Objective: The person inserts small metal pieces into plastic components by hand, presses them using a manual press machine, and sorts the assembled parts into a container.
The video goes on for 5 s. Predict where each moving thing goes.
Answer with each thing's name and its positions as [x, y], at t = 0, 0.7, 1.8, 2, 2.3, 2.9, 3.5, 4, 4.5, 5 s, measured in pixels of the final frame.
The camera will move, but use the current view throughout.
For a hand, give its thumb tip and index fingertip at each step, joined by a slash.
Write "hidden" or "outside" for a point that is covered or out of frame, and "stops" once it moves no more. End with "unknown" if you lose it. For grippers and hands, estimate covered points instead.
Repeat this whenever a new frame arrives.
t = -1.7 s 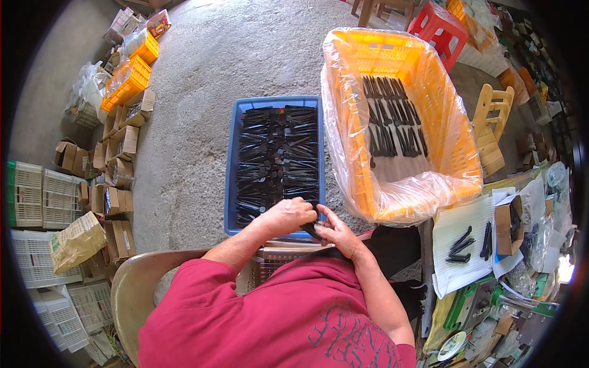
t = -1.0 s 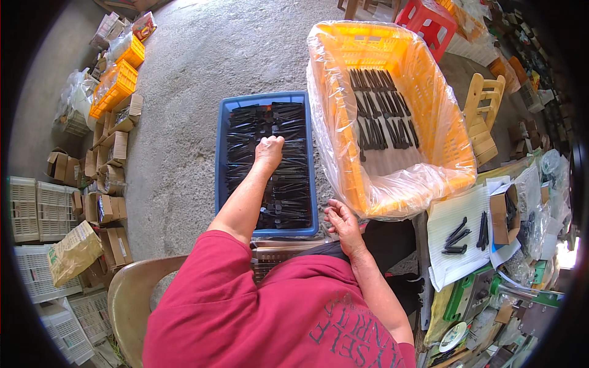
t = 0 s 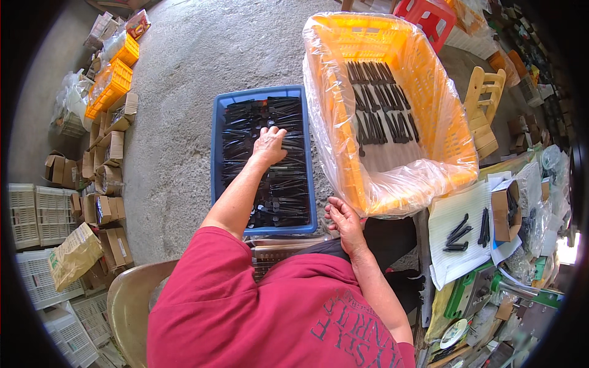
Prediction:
second bundle of black plastic parts: [457, 235] [457, 235] [453, 231] [455, 234] [454, 237] [462, 233] [461, 225] [468, 211] [446, 243] [402, 241]
left hand: [281, 150]/[285, 132] [370, 142]/[381, 122] [455, 221]/[457, 214] [459, 224]/[463, 214] [449, 245]/[452, 230] [454, 237]/[458, 228] [462, 238]/[465, 231] [477, 216]/[476, 211] [459, 250]/[462, 249] [413, 261]/[419, 244]
right hand: [332, 207]/[329, 199] [346, 239]/[347, 231] [382, 278]/[382, 271] [382, 278]/[382, 272] [382, 278]/[383, 271] [381, 277]/[382, 271] [382, 277]/[381, 271] [425, 279]/[425, 274] [433, 258]/[447, 250] [387, 255]/[399, 240]

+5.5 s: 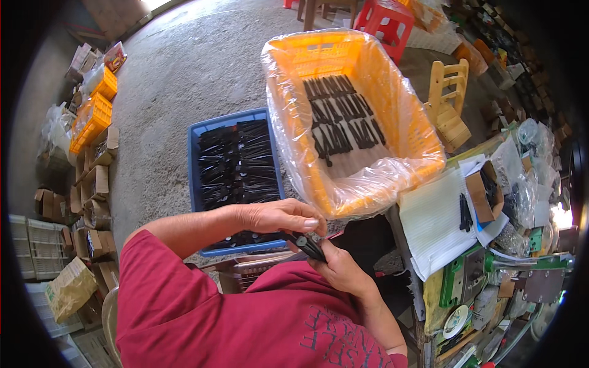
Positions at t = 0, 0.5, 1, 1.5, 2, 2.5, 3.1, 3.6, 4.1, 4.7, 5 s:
second bundle of black plastic parts: [306, 245] [287, 245] [261, 193] [256, 178] [263, 180] hidden hidden hidden hidden hidden hidden
left hand: [314, 231]/[321, 235] [283, 251]/[280, 244] [254, 199]/[254, 191] [255, 185]/[255, 174] [258, 191]/[256, 173] [261, 167]/[259, 153] [336, 210]/[343, 191] [336, 196]/[337, 192] [337, 194]/[340, 189] [337, 210]/[346, 193] [331, 224]/[343, 197]
right hand: [313, 259]/[318, 246] [297, 248]/[299, 243] [302, 241]/[305, 220] [306, 240]/[309, 223] [307, 240]/[308, 226] [316, 242]/[318, 233] [330, 252]/[331, 245] stops

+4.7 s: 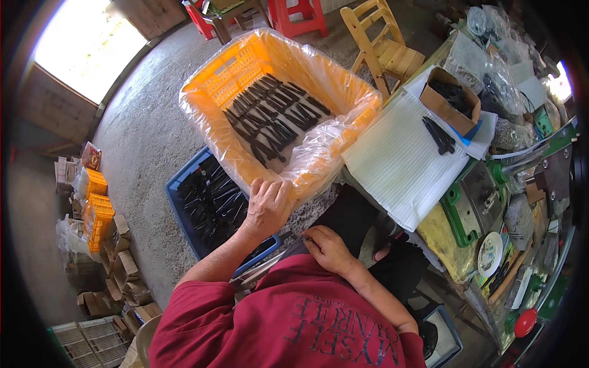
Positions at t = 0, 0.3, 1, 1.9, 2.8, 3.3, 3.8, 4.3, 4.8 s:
black plastic stick with round head: hidden hidden hidden [431, 130] [445, 184] [452, 185] [454, 190] [443, 214] [479, 161]
white elastic strap: hidden hidden hidden [515, 156] [515, 156] [515, 156] [515, 156] [531, 165] [543, 156]
left hand: [292, 200]/[290, 182] [294, 215]/[288, 186] [381, 167]/[393, 150] [417, 130]/[429, 131] [446, 196]/[443, 191] [447, 190]/[444, 183] [448, 197]/[445, 191] [437, 219]/[436, 214] [474, 168]/[482, 161]
right hand: [308, 243]/[307, 234] [308, 243]/[306, 234] [341, 245]/[342, 235] [366, 262]/[369, 253] [470, 241]/[474, 234] [498, 163]/[499, 163] [497, 162]/[502, 160] [495, 175]/[498, 169] [495, 179]/[497, 173]

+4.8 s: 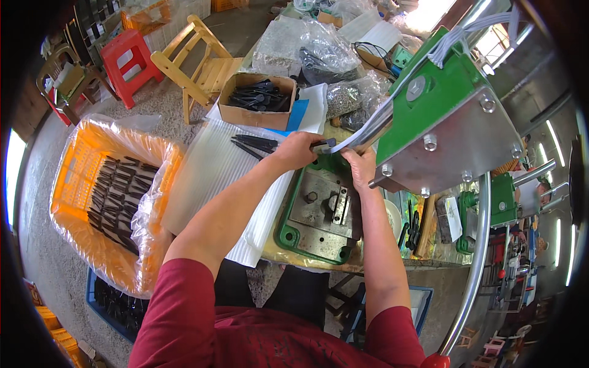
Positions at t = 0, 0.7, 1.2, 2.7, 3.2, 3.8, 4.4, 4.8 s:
black plastic stick with round head: [320, 144] [318, 112] [310, 111] [326, 135] [328, 135] [327, 138] stops
white elastic strap: [387, 103] [395, 88] [394, 92] [391, 85] [388, 87] [389, 91] stops
left hand: [317, 154]/[325, 141] [319, 121]/[317, 120] [316, 117]/[311, 119] [317, 137]/[319, 137] [320, 141]/[321, 135] [323, 146]/[323, 137] stops

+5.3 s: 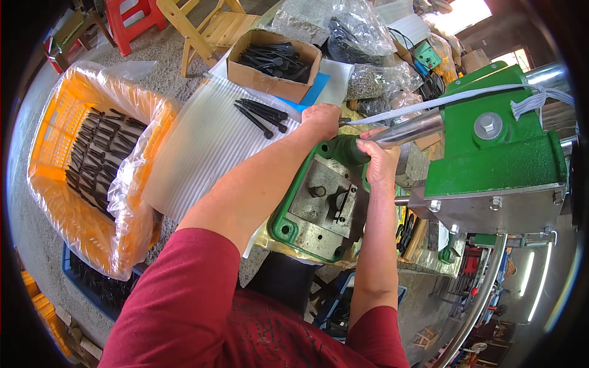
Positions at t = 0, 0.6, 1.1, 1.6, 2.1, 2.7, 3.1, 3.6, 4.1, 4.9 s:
black plastic stick with round head: [341, 121] [343, 122] [343, 123] [344, 126] [343, 126] [343, 128] [347, 109] [320, 105] [298, 186] [300, 240]
white elastic strap: [434, 102] [434, 103] [439, 102] [436, 97] [432, 95] [442, 101] [448, 98] [410, 136] stops
left hand: [331, 129]/[334, 120] [335, 126]/[337, 120] [335, 127]/[338, 122] [332, 132]/[337, 124] [332, 134]/[336, 126] [332, 133]/[338, 126] [337, 116]/[346, 110] [322, 113]/[324, 114] [305, 196]/[308, 191] [305, 248]/[310, 239]
right hand: [362, 143]/[371, 133] [362, 139]/[374, 132] [369, 130]/[381, 127] [371, 134]/[381, 135] [370, 137]/[378, 135] [368, 134]/[379, 132] [370, 150]/[386, 143] [379, 224]/[377, 214] [344, 262]/[342, 252] [308, 269]/[300, 265]

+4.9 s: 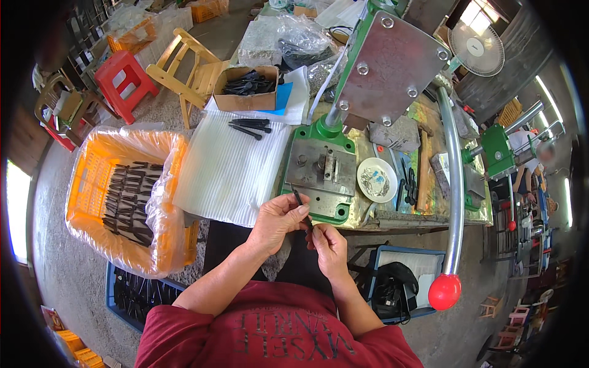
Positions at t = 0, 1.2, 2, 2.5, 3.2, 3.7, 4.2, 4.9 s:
black plastic stick with round head: [301, 205] [300, 209] [265, 190] [271, 195] [283, 202] [284, 203] [287, 205] [290, 209]
left hand: [305, 208]/[308, 201] [309, 220]/[313, 219] [275, 197]/[279, 195] [282, 202]/[285, 199] [292, 212]/[294, 207] [295, 212]/[296, 208] [297, 213]/[299, 210] [299, 217]/[301, 215]
right hand: [316, 229]/[310, 232] [322, 227]/[315, 237] [321, 242]/[316, 246] [362, 231]/[358, 234] [378, 185]/[379, 185] [379, 186]/[379, 183] [383, 183]/[385, 182] [387, 181]/[386, 182]

